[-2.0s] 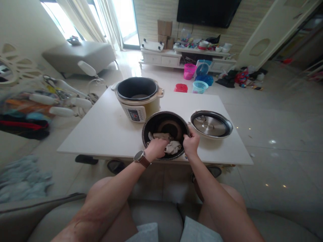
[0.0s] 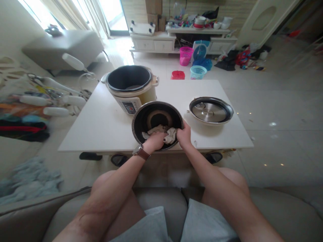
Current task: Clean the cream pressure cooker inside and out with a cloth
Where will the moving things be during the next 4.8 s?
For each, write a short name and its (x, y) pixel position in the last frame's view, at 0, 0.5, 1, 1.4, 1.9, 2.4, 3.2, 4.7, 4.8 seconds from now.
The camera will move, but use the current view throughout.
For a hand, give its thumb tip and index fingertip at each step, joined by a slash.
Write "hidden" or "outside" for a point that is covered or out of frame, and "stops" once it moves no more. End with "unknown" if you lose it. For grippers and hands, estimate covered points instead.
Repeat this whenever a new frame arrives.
beige and brown cloth: (164, 134) (165, 136) (173, 129) (161, 135) (164, 132) (166, 136) (173, 132) (164, 135) (165, 136)
left hand: (162, 140)/(169, 137) (162, 142)/(168, 141) (171, 137)/(180, 132) (158, 138)/(161, 138) (163, 139)/(169, 137) (163, 140)/(167, 140) (169, 141)/(178, 138) (161, 140)/(164, 139) (162, 140)/(165, 139)
right hand: (178, 130)/(174, 118) (183, 126)/(179, 114) (180, 127)/(175, 113) (183, 126)/(178, 113) (176, 131)/(175, 117) (182, 127)/(178, 117) (180, 127)/(175, 115) (182, 125)/(178, 117) (182, 125)/(178, 114)

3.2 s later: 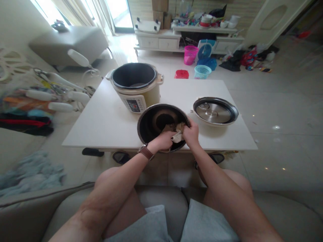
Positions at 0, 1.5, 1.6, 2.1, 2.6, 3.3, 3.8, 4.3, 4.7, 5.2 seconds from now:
beige and brown cloth: (176, 132) (167, 134) (168, 135) (170, 136) (176, 132) (166, 134) (171, 132) (167, 137) (171, 131) (165, 135)
left hand: (171, 141)/(181, 137) (164, 139)/(167, 138) (165, 139)/(168, 138) (167, 141)/(171, 141) (171, 139)/(180, 137) (163, 138)/(166, 137) (168, 138)/(175, 138) (165, 140)/(166, 139) (166, 138)/(173, 137) (162, 139)/(165, 137)
right hand: (184, 126)/(179, 114) (185, 125)/(181, 117) (185, 124)/(182, 113) (183, 125)/(181, 111) (184, 126)/(181, 112) (183, 129)/(180, 117) (182, 129)/(178, 117) (184, 127)/(180, 113) (180, 129)/(175, 120) (184, 125)/(179, 114)

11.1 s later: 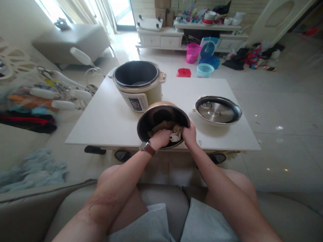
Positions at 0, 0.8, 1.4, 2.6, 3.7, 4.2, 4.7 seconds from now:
beige and brown cloth: (172, 131) (172, 130) (167, 132) (175, 129) (169, 132) (173, 133) (171, 118)
left hand: (169, 137)/(174, 136) (169, 136)/(175, 136) (164, 135)/(167, 135) (170, 138)/(179, 134) (166, 137)/(170, 136) (169, 138)/(175, 136) (163, 122)/(170, 115)
right hand: (184, 127)/(180, 120) (184, 127)/(181, 119) (182, 129)/(181, 119) (184, 126)/(183, 112) (185, 125)/(182, 122) (185, 123)/(182, 112) (188, 121)/(184, 115)

